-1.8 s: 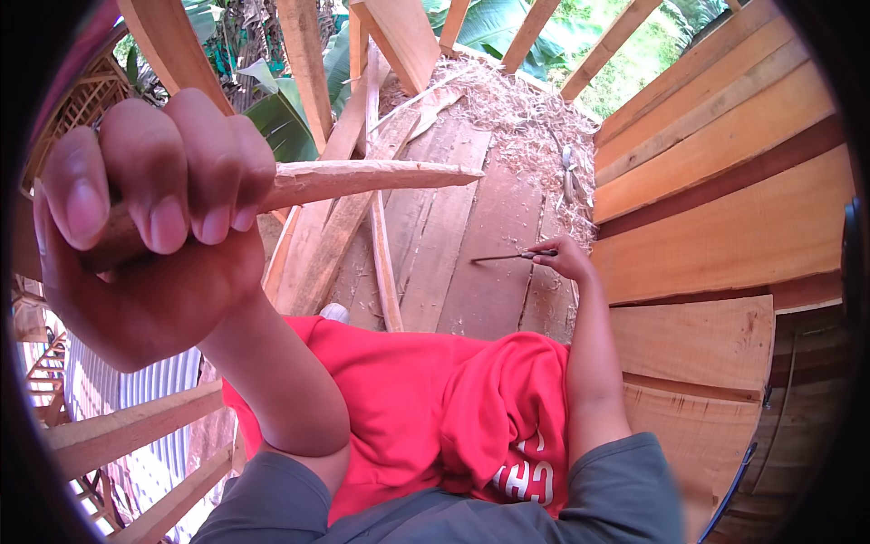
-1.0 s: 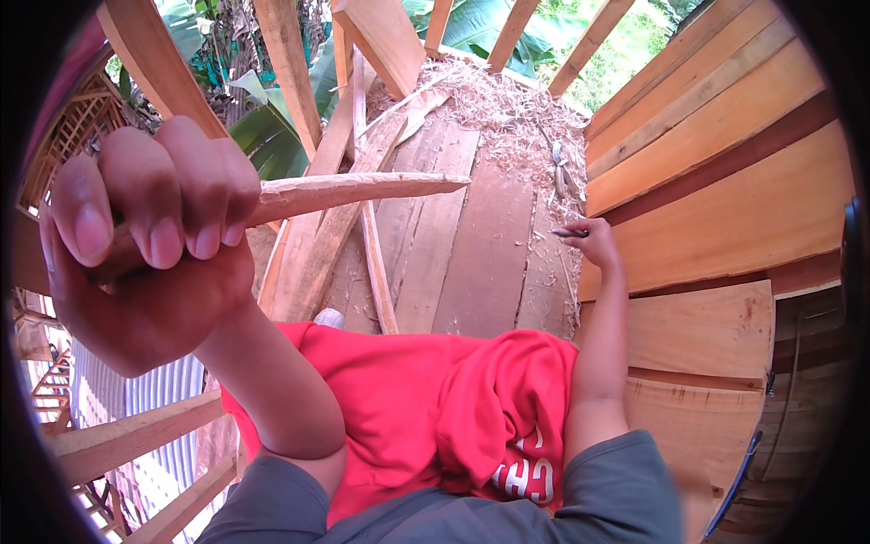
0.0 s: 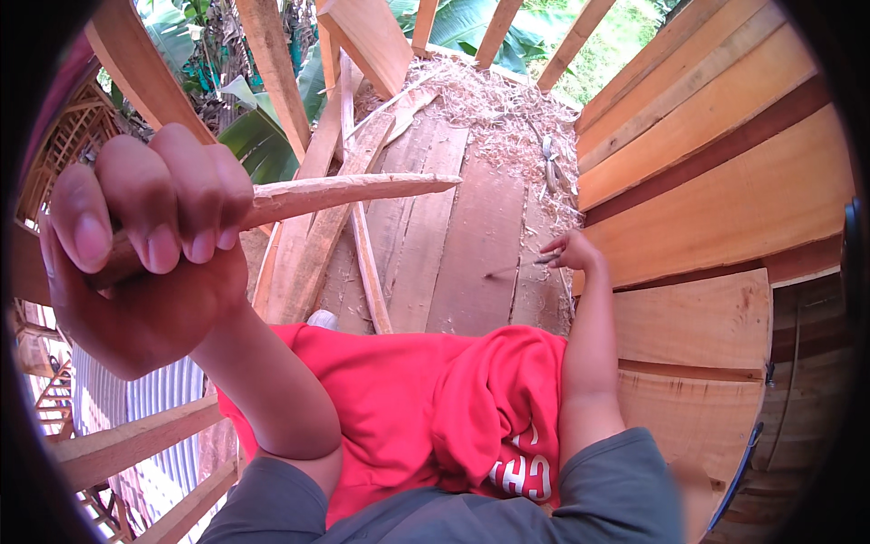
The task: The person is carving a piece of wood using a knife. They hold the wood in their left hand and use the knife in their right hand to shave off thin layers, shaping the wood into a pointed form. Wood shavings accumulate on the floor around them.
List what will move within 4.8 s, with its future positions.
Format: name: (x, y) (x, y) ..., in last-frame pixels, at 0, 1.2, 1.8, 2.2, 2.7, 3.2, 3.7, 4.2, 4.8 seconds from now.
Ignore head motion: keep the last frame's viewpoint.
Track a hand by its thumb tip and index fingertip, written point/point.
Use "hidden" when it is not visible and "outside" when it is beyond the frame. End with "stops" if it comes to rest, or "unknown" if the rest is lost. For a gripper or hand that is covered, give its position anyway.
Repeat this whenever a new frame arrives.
tapered wooden stick: (288, 199) (331, 211) (502, 237) (511, 242) (522, 248) stops
small carving knife: (527, 264) (541, 277) (532, 259) (535, 247) (528, 231) (536, 248) (556, 198) (534, 257) (536, 249)
left hand: (60, 233)/(102, 280) (67, 243)/(122, 322) (311, 154)/(402, 239) (320, 155)/(412, 245) (329, 159)/(426, 251) (328, 167)/(419, 258) (332, 166)/(422, 258) stops
right hand: (551, 258)/(548, 248) (562, 279)/(570, 283) (553, 257)/(554, 260) (554, 253)/(555, 252) (534, 240)/(539, 238) (556, 250)/(563, 257) (562, 209)/(566, 212) (548, 254)/(559, 262) (556, 245)/(563, 250)

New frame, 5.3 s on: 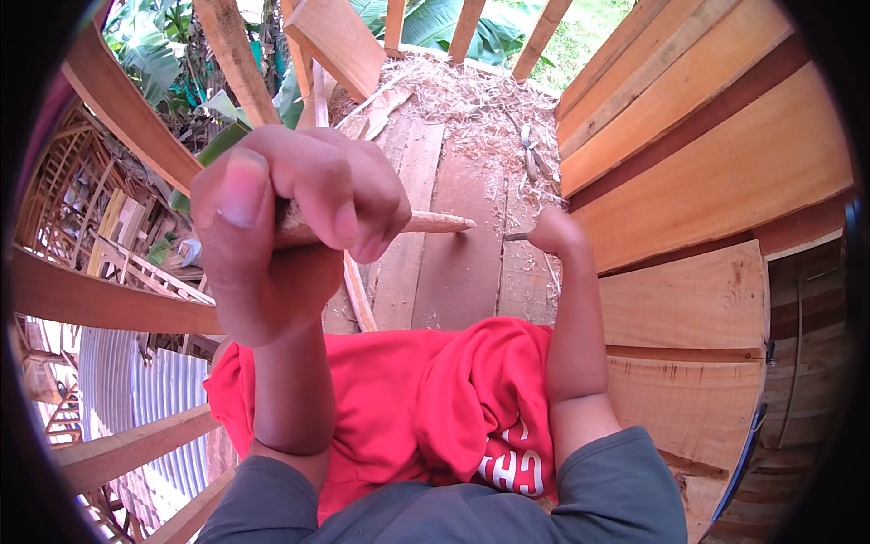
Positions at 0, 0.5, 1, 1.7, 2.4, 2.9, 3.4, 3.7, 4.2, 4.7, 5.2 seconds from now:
tapered wooden stick: (415, 222) (408, 220) (407, 216) (395, 214) (404, 212) (414, 210) (411, 212) (367, 199) (357, 192) (339, 182) (396, 222)
small carving knife: (518, 237) (509, 233) (520, 210) (557, 178) (515, 225) (516, 192) (528, 179) (492, 182) (435, 190) (421, 177) (427, 181)
left hand: (228, 170)/(322, 242) (228, 166)/(313, 243) (226, 172)/(311, 241) (220, 169)/(311, 238) (218, 162)/(307, 238) (224, 169)/(310, 247) (215, 170)/(297, 237) (173, 166)/(241, 208) (165, 153)/(232, 163) (175, 126)/(223, 130) (205, 170)/(298, 200)
right hand: (537, 230)/(542, 232) (526, 232)/(530, 236) (537, 215)/(546, 217) (561, 199)/(565, 195) (538, 227)/(541, 222) (528, 213)/(534, 207) (532, 199)/(536, 204) (490, 197)/(495, 196) (448, 214)/(452, 222) (432, 213)/(443, 216) (463, 202)/(457, 227)

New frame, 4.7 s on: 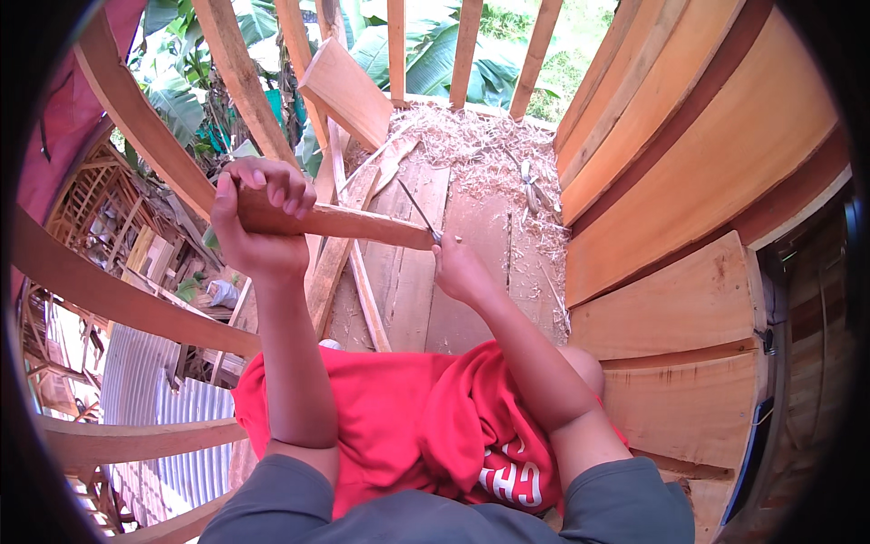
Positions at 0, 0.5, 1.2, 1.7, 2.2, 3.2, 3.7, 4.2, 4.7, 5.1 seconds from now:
tapered wooden stick: (337, 222) (367, 244) (355, 233) (378, 235) (353, 225) (352, 229) (364, 229) (369, 224) (346, 223) (332, 218)
small carving knife: (424, 218) (430, 221) (404, 231) (438, 232) (445, 225) (437, 232) (447, 236) (454, 230) (447, 231) (441, 227)
left hand: (221, 182)/(255, 186) (247, 212)/(305, 231) (225, 210)/(279, 217) (252, 218)/(314, 233) (227, 193)/(280, 188) (235, 201)/(282, 214) (245, 208)/(296, 223) (238, 200)/(295, 222) (219, 195)/(274, 213) (221, 187)/(263, 186)
right hand: (435, 249)/(447, 251) (462, 237)/(461, 261) (442, 234)/(446, 259) (464, 232)/(469, 253) (469, 238)/(469, 255) (465, 236)/(468, 252) (470, 238)/(474, 254) (479, 237)/(480, 252) (473, 238)/(474, 254) (464, 236)/(467, 253)

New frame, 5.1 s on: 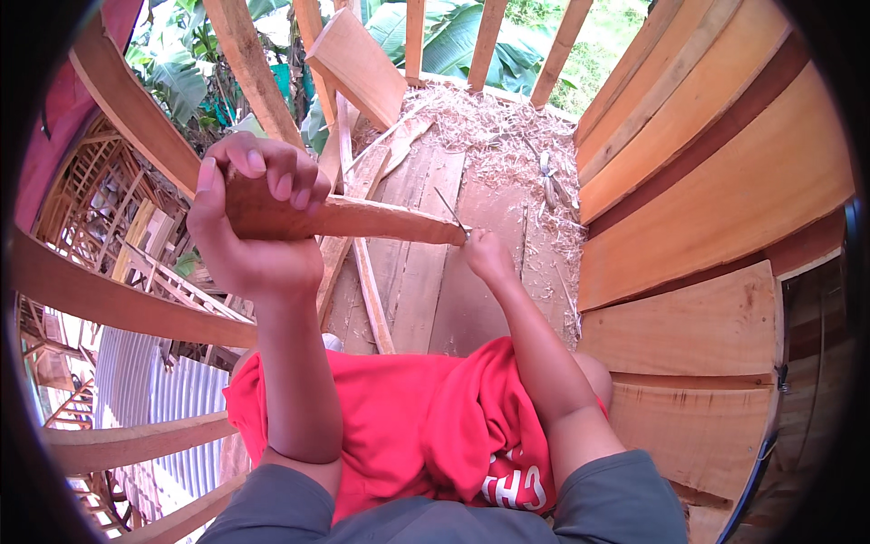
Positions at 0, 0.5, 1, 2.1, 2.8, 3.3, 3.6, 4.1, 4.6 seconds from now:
tapered wooden stick: (340, 216) (345, 213) (333, 216) (356, 223) (368, 215) (345, 219) (321, 217) (287, 220) (362, 213)
small carving knife: (454, 216) (470, 225) (434, 206) (446, 212) (472, 229) (469, 243) (493, 220) (513, 240) (469, 212)
left hand: (199, 175)/(251, 174) (192, 174)/(249, 169) (183, 185)/(233, 177) (197, 186)/(252, 197) (205, 170)/(253, 183) (168, 197)/(222, 211) (150, 204)/(196, 214) (111, 229)/(141, 231) (206, 195)/(253, 216)
right hand: (479, 228)/(480, 246) (486, 232)/(487, 256) (454, 227)/(454, 243) (465, 232)/(473, 251) (476, 239)/(479, 252) (475, 251)/(485, 266) (495, 241)/(502, 245) (537, 246)/(541, 242) (487, 228)/(488, 247)

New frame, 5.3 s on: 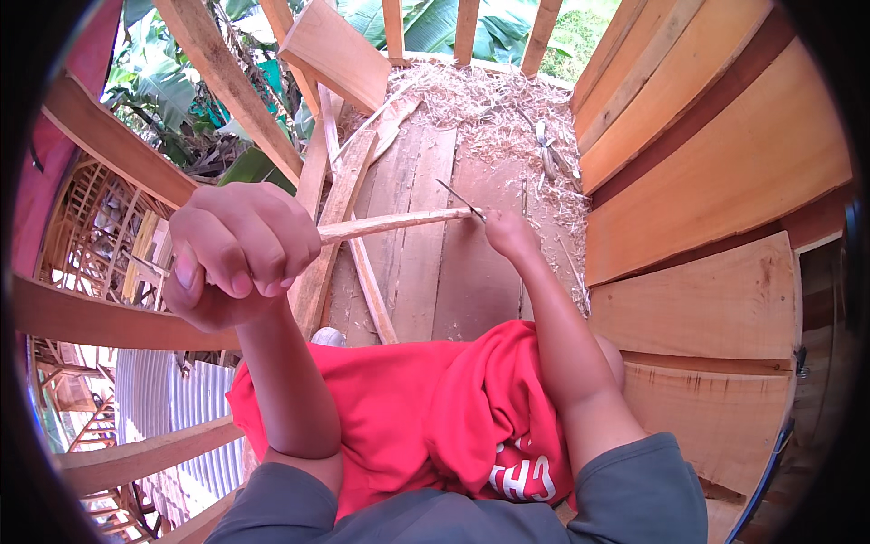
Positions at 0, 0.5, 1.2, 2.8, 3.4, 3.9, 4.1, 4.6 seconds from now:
tapered wooden stick: (340, 231) (312, 232) (321, 224) (321, 231) (335, 228) stops
small carving knife: (466, 203) (438, 196) (467, 204) (464, 208) (456, 194) (439, 195) (462, 209) (469, 209)
left hand: (195, 268)/(237, 294) (174, 264)/(212, 281) (180, 238)/(219, 260) (189, 257)/(231, 286) (193, 255)/(236, 283) (201, 260)/(247, 295) stops
right hand: (496, 210)/(499, 225) (472, 205)/(479, 219) (485, 201)/(492, 217) (481, 201)/(485, 216) (484, 202)/(490, 217) stops

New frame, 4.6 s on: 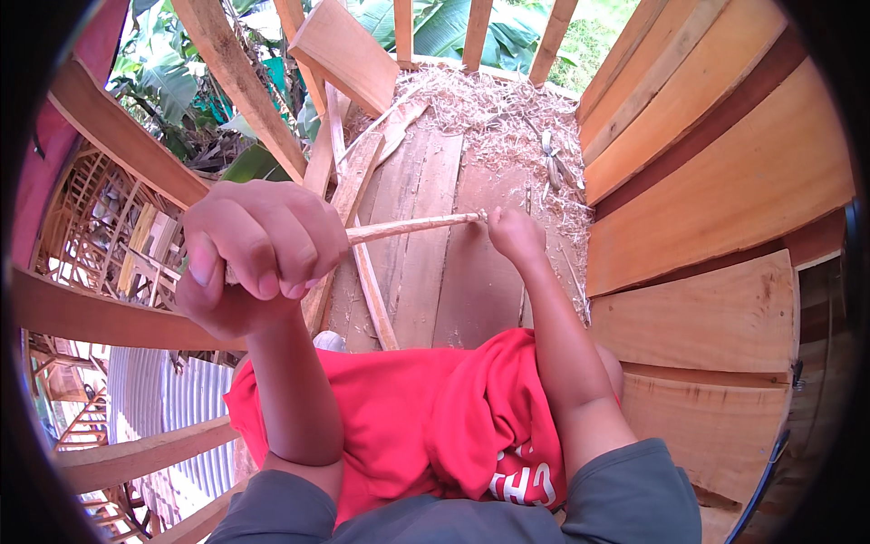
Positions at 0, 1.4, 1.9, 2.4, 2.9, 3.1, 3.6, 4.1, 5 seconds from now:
tapered wooden stick: (360, 234) (341, 211) (350, 214) (350, 218) (320, 212) (331, 207) (345, 205) (356, 202) (329, 209)
small carving knife: (480, 215) (476, 197) (463, 191) (464, 188) (445, 184) (474, 207) (481, 200) (483, 194) (445, 187)
left hand: (213, 260)/(255, 298) (173, 203)/(227, 208) (170, 204)/(220, 214) (181, 214)/(240, 230) (177, 201)/(229, 212) (180, 196)/(236, 208) (189, 196)/(240, 216) (190, 193)/(244, 215) (185, 201)/(233, 225)
right hand: (501, 211)/(506, 226) (499, 210)/(497, 226) (489, 205)/(486, 223) (498, 207)/(496, 229) (476, 205)/(478, 226) (481, 208)/(482, 228) (479, 207)/(481, 230) (482, 210)/(485, 228) (475, 210)/(476, 228)

